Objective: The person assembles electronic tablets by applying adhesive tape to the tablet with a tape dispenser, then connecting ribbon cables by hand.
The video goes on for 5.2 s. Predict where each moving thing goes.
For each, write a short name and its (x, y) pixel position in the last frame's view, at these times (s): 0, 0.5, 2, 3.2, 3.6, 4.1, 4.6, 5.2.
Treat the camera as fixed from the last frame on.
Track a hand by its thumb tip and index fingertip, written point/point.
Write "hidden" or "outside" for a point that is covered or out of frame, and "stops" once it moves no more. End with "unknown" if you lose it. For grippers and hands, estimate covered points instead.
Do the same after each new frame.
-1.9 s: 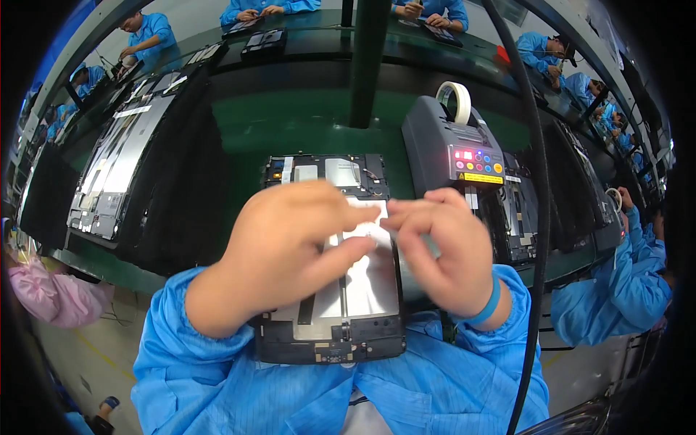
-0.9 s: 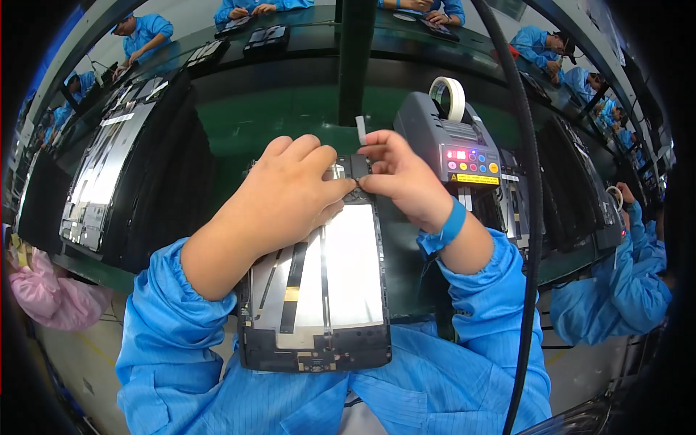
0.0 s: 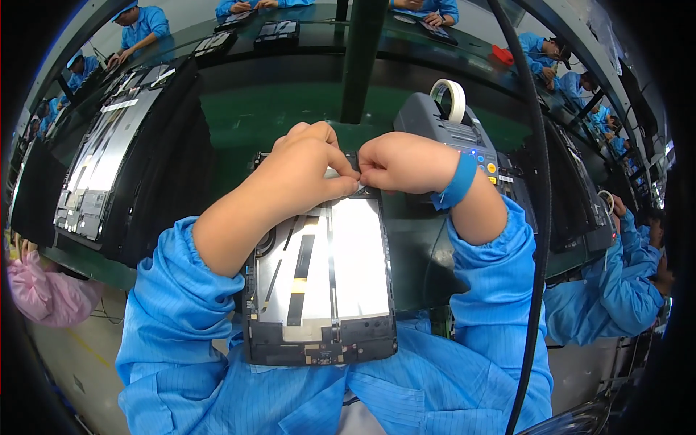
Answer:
long tape strip: hidden hidden hidden (312, 315) (296, 278) (266, 212) (284, 215) (284, 215)
short tape strip: hidden hidden hidden hidden hidden (262, 160) (256, 167) (276, 178)
short tape strip: hidden hidden hidden hidden hidden (276, 158) (253, 153) (272, 162)
left hand: (347, 188)/(346, 178) (350, 182)/(346, 174) (58, 218)/(38, 172) (310, 328)/(302, 305) (289, 280)/(279, 271) (256, 223)/(251, 206) (261, 227)/(259, 212) (266, 225)/(266, 199)
right hand: (364, 181)/(374, 183) (363, 171)/(373, 169) (195, 228)/(219, 130) (319, 320)/(319, 311) (314, 273)/(313, 247) (280, 199)/(280, 176) (274, 187)/(268, 167) (277, 172)/(275, 166)

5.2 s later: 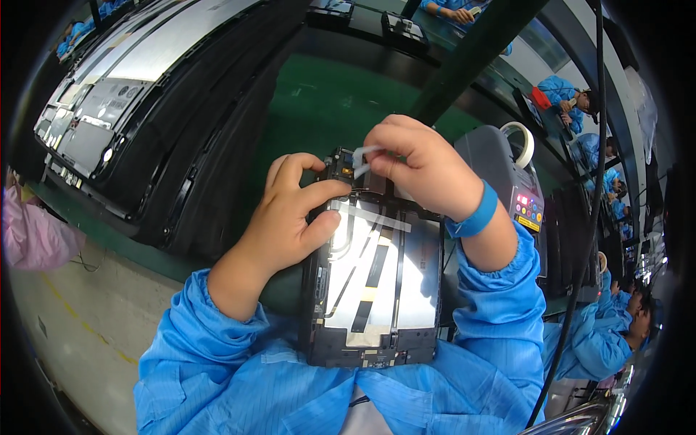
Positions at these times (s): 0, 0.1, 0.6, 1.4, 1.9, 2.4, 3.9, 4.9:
short tape strip: (361, 171) (346, 192) (347, 189) (355, 183) (357, 172) (355, 166) hidden hidden
short tape strip: (364, 152) (341, 176) (360, 157) (353, 154) (368, 124) (363, 188) (459, 193) (410, 202)
left hand: (334, 219)/(339, 190) (335, 219)/(339, 191) (334, 221)/(336, 192) (335, 219)/(339, 192) (334, 220)/(339, 192) (334, 219)/(339, 188) (404, 222)/(421, 205) (396, 201)/(406, 191)
right hand: (368, 165)/(366, 157) (359, 178)/(352, 171) (355, 181)/(359, 172) (357, 169)/(365, 172) (370, 170)/(380, 159) (385, 194)/(362, 184) (457, 209)/(457, 200) (421, 198)/(424, 198)

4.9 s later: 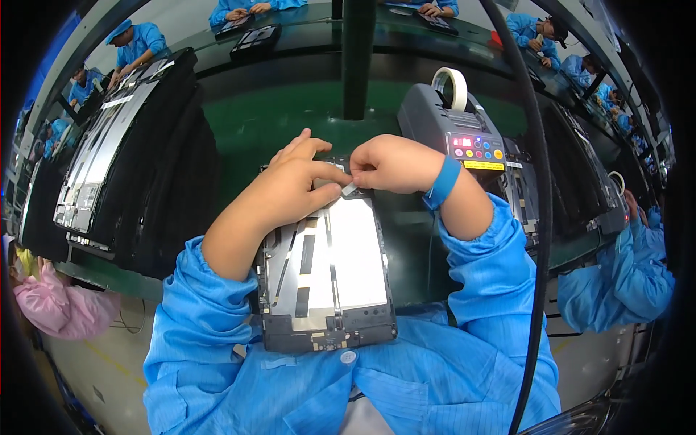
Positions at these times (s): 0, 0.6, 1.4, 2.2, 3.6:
open tablet with silver back: (324, 256) (324, 256) (316, 221) (330, 247) (76, 133)
short tape strip: hidden hidden (233, 92) (288, 174) hidden
short tape strip: (349, 189) (356, 184) (376, 98) (366, 183) hidden
left hand: (333, 193)/(343, 180) (344, 192)/(347, 175) (290, 360)/(216, 230) (318, 342)/(278, 258) (64, 218)/(46, 191)
right hand: (357, 182)/(364, 181) (359, 174)/(385, 169) (412, 313)/(425, 193) (391, 298)/(404, 228) (91, 120)/(87, 117)

